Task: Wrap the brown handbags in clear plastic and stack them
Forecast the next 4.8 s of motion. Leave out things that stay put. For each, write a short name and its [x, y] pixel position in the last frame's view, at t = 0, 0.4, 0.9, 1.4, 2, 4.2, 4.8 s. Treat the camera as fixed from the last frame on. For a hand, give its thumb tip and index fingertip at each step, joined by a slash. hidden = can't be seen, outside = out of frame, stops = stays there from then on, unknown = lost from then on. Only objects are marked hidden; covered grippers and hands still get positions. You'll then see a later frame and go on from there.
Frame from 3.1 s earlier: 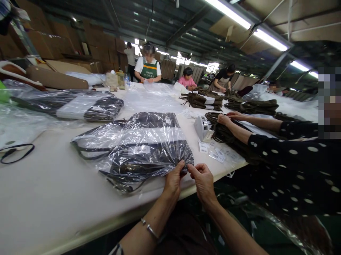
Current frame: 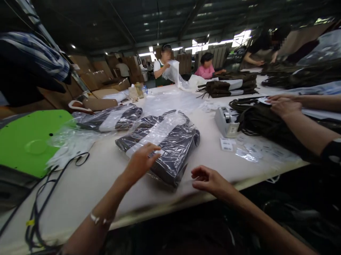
left hand: [157, 153]/[159, 149] [167, 182]/[173, 173] [169, 172]/[172, 167] [168, 172]/[174, 165] [170, 184]/[177, 172] unknown
right hand: [190, 186]/[190, 176] [175, 183]/[182, 178] [173, 172]/[182, 170] [172, 171]/[176, 163] [176, 172]/[180, 169] unknown

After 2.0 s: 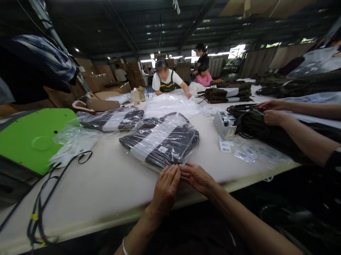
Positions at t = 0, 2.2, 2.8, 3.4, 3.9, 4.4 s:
brown handbag wrapped in clear plastic: [161, 140] hidden [159, 142] [158, 143] stops

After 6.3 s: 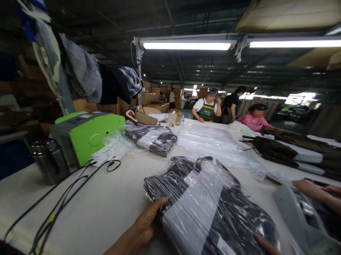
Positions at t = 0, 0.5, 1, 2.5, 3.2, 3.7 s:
brown handbag wrapped in clear plastic: [205, 205] [192, 147] [151, 128] stops
left hand: [168, 195]/[169, 198] [154, 136]/[153, 135] unknown

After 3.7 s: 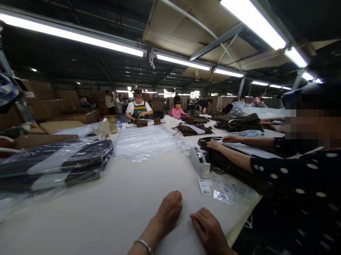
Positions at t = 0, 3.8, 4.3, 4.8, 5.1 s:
brown handbag with white paper band: hidden [152, 138] outside outside outside
left hand: [177, 201]/[181, 205] [91, 228]/[112, 218] outside outside outside
right hand: [194, 219]/[190, 220] [151, 116]/[158, 106] outside outside [179, 231]/[173, 210]

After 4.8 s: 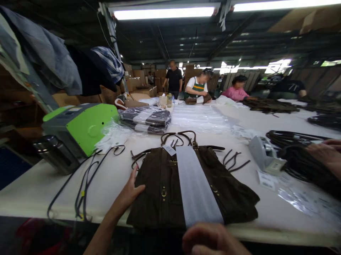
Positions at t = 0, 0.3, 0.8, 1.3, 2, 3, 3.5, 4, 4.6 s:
brown handbag with white paper band: [189, 188] [188, 186] [187, 188] [190, 178] [189, 180] [193, 173] [193, 171] [190, 170] [194, 174]
left hand: [147, 183]/[137, 167] [145, 196]/[139, 175] [133, 212]/[126, 200] [142, 191]/[135, 192] [201, 178]/[203, 173] [210, 150]/[208, 144] [214, 150]/[212, 146] [213, 154]/[212, 150] [214, 153]/[216, 150]
right hand: [194, 251]/[186, 248] [231, 191]/[227, 176] [261, 200]/[258, 202] [248, 189]/[256, 196] [248, 199]/[252, 200] [235, 164]/[234, 163] [210, 155]/[208, 153] [216, 150]/[213, 153] [249, 185]/[236, 178]

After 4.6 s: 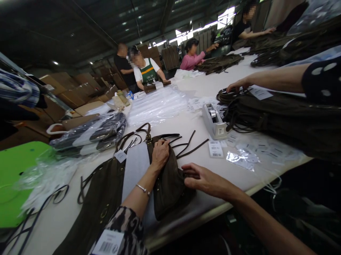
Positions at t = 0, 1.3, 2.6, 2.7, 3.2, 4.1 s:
brown handbag with white paper band: [133, 191] [126, 197] [129, 199] [133, 194] [132, 181] [143, 186]
left hand: [167, 145]/[169, 139] [176, 152]/[171, 143] [155, 155]/[161, 154] [158, 139]/[163, 139] [158, 138]/[163, 137] [84, 179]/[88, 185]
right hand: [181, 181]/[178, 171] [162, 188]/[158, 187] [150, 160]/[149, 160] [149, 161]/[148, 161] [148, 158]/[145, 159] [156, 158]/[162, 148]

